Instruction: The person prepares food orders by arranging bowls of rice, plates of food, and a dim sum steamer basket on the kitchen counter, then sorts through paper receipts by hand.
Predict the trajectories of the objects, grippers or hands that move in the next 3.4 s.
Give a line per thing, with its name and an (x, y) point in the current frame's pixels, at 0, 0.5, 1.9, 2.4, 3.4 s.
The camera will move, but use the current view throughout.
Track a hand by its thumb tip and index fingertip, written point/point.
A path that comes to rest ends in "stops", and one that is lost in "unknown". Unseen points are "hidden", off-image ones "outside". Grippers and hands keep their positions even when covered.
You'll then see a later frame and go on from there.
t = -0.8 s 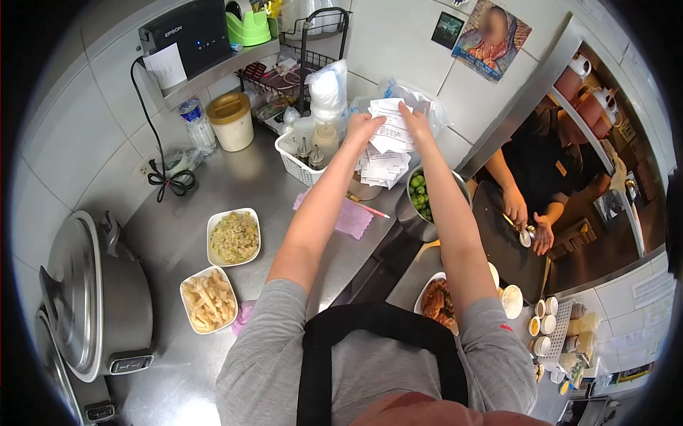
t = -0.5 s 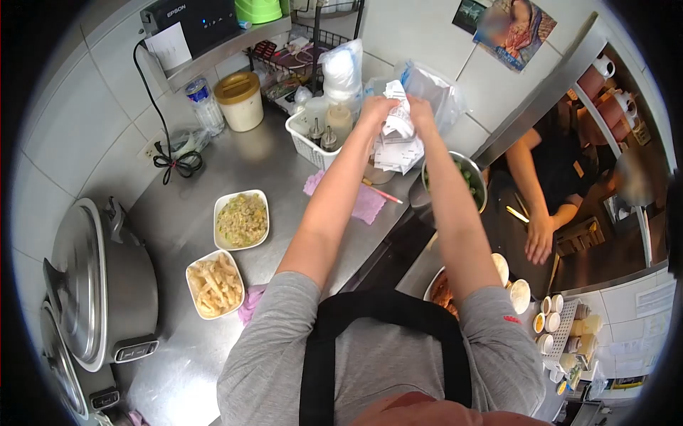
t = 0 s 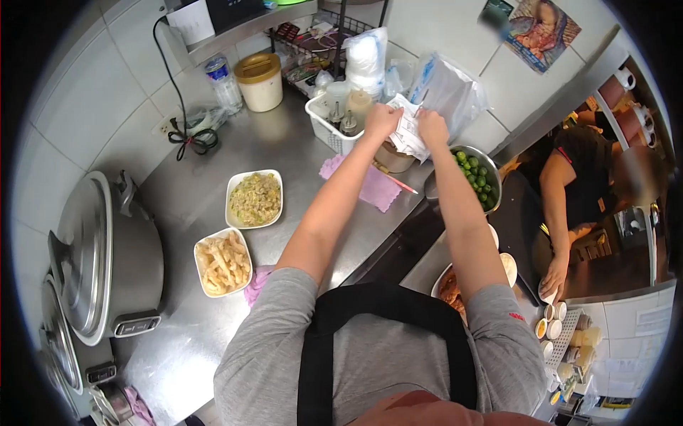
single white order slip: hidden (308, 163) (313, 184) (331, 189) (323, 192)
yellow pen: (380, 166) (380, 166) (362, 158) (359, 173) (358, 184)
left hand: (402, 112)/(394, 121) (305, 160)/(304, 152) (305, 182)/(305, 173) (322, 191)/(319, 180) (321, 187)/(314, 180)
right hand: (421, 109)/(426, 117) (427, 117)/(432, 109) (365, 160)/(371, 157) (339, 181)/(340, 177) (363, 193)/(357, 179)

